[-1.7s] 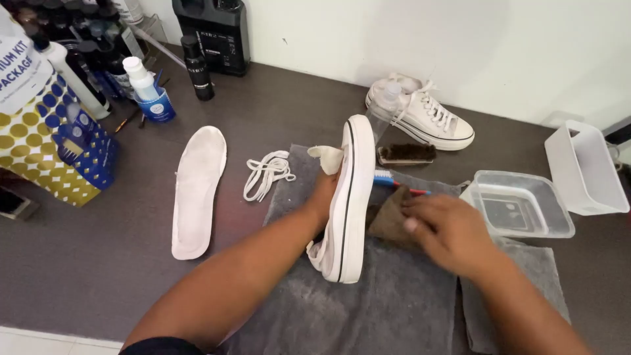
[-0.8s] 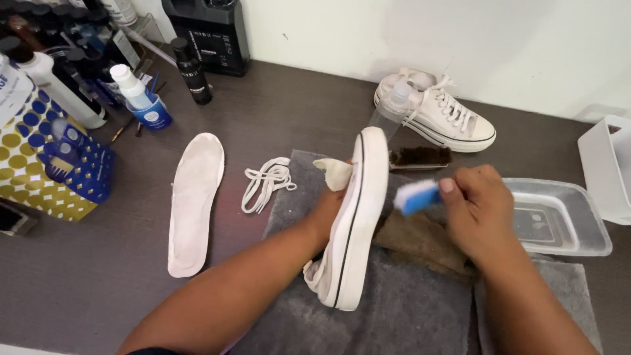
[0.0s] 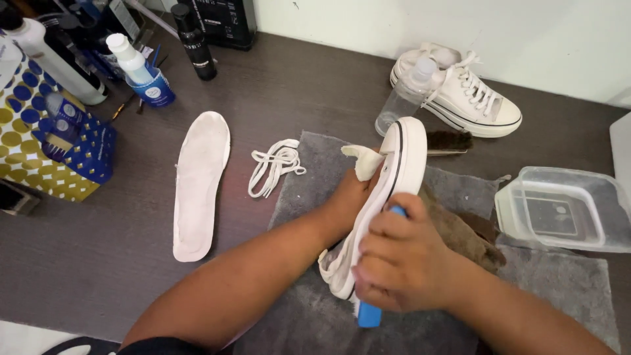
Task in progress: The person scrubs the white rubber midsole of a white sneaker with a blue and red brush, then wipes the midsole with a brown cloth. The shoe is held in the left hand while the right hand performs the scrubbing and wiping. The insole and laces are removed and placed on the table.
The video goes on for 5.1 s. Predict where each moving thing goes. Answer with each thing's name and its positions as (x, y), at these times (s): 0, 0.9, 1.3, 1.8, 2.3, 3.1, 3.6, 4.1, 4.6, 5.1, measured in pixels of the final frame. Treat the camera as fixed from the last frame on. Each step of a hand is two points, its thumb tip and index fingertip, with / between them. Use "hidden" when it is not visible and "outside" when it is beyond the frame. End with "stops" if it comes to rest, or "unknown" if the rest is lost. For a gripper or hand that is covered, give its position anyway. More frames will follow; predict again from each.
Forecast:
blue and red scrub brush: (381, 271) (412, 247) (388, 285) (431, 224) (393, 282) (396, 268) (420, 234) (379, 288) (428, 228) (377, 289)
right hand: (351, 269)/(374, 272) (399, 251)/(402, 264) (359, 291)/(372, 305) (409, 217)/(425, 228) (366, 301)/(375, 300) (375, 269)/(385, 286) (394, 236)/(400, 248) (335, 303)/(362, 308) (390, 210)/(421, 237) (349, 318)/(369, 325)

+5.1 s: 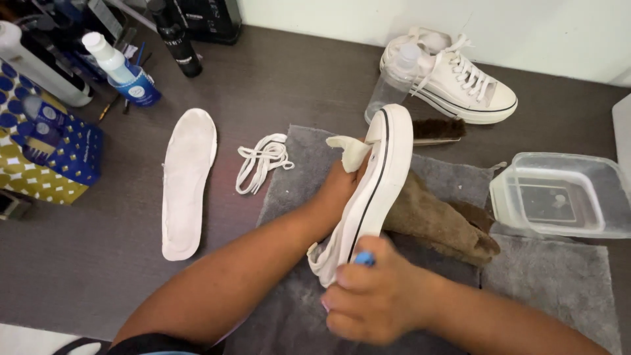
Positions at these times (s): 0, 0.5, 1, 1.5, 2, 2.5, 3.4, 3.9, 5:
blue and red scrub brush: (359, 281) (399, 223) (352, 279) (392, 210) (357, 269) (379, 237) (359, 266) (390, 215) (403, 203)
left hand: (374, 155)/(384, 146) (374, 152)/(385, 160) (375, 150)/(384, 160) (376, 151)/(386, 163) (380, 154)/(379, 173) (377, 150)/(388, 167) (380, 150)/(378, 174) (379, 151)/(385, 170) (383, 151)/(387, 157)
right hand: (330, 312)/(352, 317) (366, 209)/(391, 235) (314, 275)/(337, 295) (368, 194)/(381, 218) (323, 264)/(330, 279) (362, 223)/(365, 245) (319, 256)/(340, 275) (361, 198)/(380, 219) (370, 185)/(392, 207)

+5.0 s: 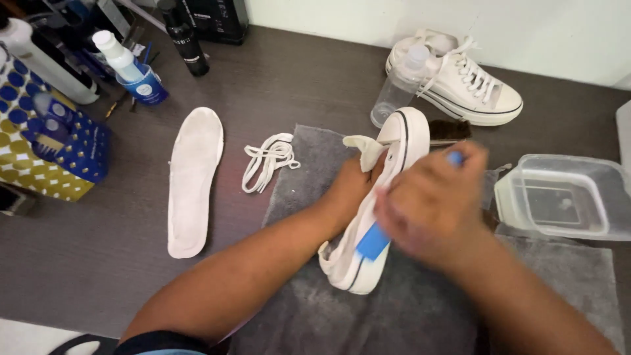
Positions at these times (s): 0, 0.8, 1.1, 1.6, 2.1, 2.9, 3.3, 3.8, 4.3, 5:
white unlaced sneaker: (372, 199) (382, 190) (379, 191) (376, 196) (375, 197) (377, 198) (375, 197) (360, 195) (361, 191) (367, 194)
blue and red scrub brush: (409, 205) (361, 273) (381, 253) (393, 242) (403, 234) (369, 288) (372, 291) (468, 169) (431, 164) (427, 211)
left hand: (387, 153)/(390, 160) (385, 152)/(385, 171) (386, 152)/(390, 171) (384, 151)/(388, 173) (384, 154)/(388, 174) (385, 152)/(382, 178) (380, 153)/(387, 168) (371, 149)/(382, 144) (367, 148)/(375, 141) (371, 146)/(383, 155)
right hand: (377, 186)/(398, 208) (327, 270)/(337, 283) (364, 250)/(368, 269) (378, 232)/(378, 254) (394, 220)/(388, 246) (334, 289)/(366, 306) (334, 293)/(362, 307) (475, 133)/(483, 152) (433, 163)/(435, 156) (408, 237)/(438, 196)

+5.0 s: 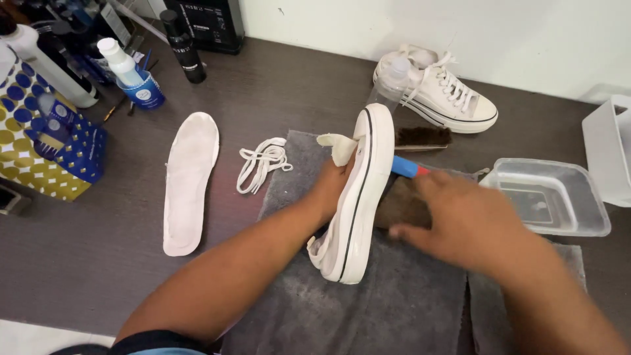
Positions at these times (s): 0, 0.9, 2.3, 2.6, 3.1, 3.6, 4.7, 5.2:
white unlaced sneaker: (357, 194) (362, 182) (364, 194) (360, 193) (364, 192) (356, 187) (357, 201) (361, 189)
brown cloth: (406, 209) (357, 212) (401, 268) (346, 225) (358, 284) (352, 231) (355, 182) (353, 276)
left hand: (360, 149)/(371, 159) (362, 152)/(372, 161) (363, 148)/(372, 167) (362, 151)/(368, 160) (361, 150)/(375, 162) (361, 145)/(376, 161) (353, 145)/(350, 143) (362, 150)/(375, 154)
right hand: (394, 233)/(422, 195) (384, 244)/(354, 209) (448, 285)/(424, 246) (379, 251)/(345, 235) (350, 330)/(334, 327) (384, 255)/(345, 240) (368, 212)/(342, 191) (363, 320)/(341, 311)

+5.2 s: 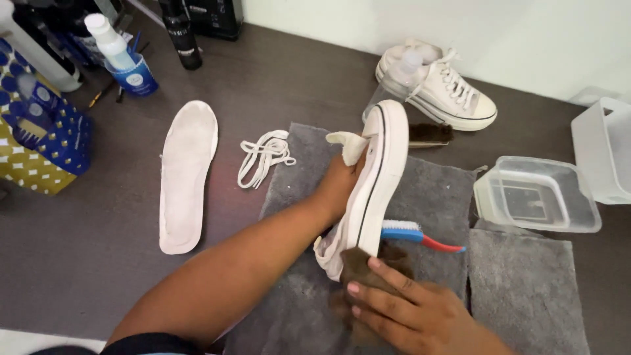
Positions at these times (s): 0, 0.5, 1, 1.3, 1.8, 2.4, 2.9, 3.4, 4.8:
white unlaced sneaker: (368, 187) (362, 192) (365, 193) (365, 192) (362, 192) (363, 192) (364, 192) (364, 193) (385, 195)
brown cloth: (370, 278) (458, 177) (423, 184) (433, 186) stops
left hand: (371, 148)/(381, 152) (368, 146)/(380, 146) (369, 146)/(376, 144) (369, 146)/(379, 156) (365, 149)/(377, 150) (365, 150)/(374, 146) (365, 149)/(375, 145) (364, 151)/(373, 140) (361, 145)/(358, 135)
right hand: (379, 322)/(356, 312) (490, 205)/(490, 182) (417, 210)/(408, 184) (426, 232)/(425, 201) (364, 287)/(368, 256) (382, 287)/(366, 281) (381, 284)/(369, 281) (387, 288)/(369, 280) (397, 278)/(434, 252)

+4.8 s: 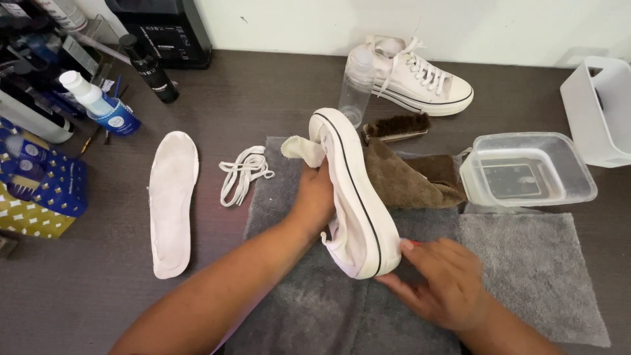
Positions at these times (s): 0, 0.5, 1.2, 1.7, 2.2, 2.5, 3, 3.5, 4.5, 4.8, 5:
white unlaced sneaker: (355, 195) (356, 178) (388, 184) (331, 178) (332, 197) (324, 229) (325, 230) (328, 239) (337, 216) stops
blue and red scrub brush: (412, 244) (412, 244) (412, 244) (412, 244) (416, 250) (417, 236) (425, 201) (557, 176) (543, 174) (537, 176) (535, 176)
left hand: (326, 150)/(328, 139) (327, 153)/(322, 157) (346, 181)/(342, 139) (289, 143)/(353, 152) (310, 147)/(353, 171) (314, 188)/(331, 180) (318, 193)/(338, 183) (335, 197)/(344, 189) (330, 204)/(342, 192) stops
right hand: (376, 277)/(404, 247) (378, 254)/(415, 205) (449, 267)/(411, 198) (391, 284)/(399, 250) (414, 263)/(424, 248) (411, 251)/(427, 238) (421, 217)/(434, 197) (547, 193)/(573, 175) (549, 190)/(545, 185) (541, 189)/(532, 186) (542, 190)/(533, 185)

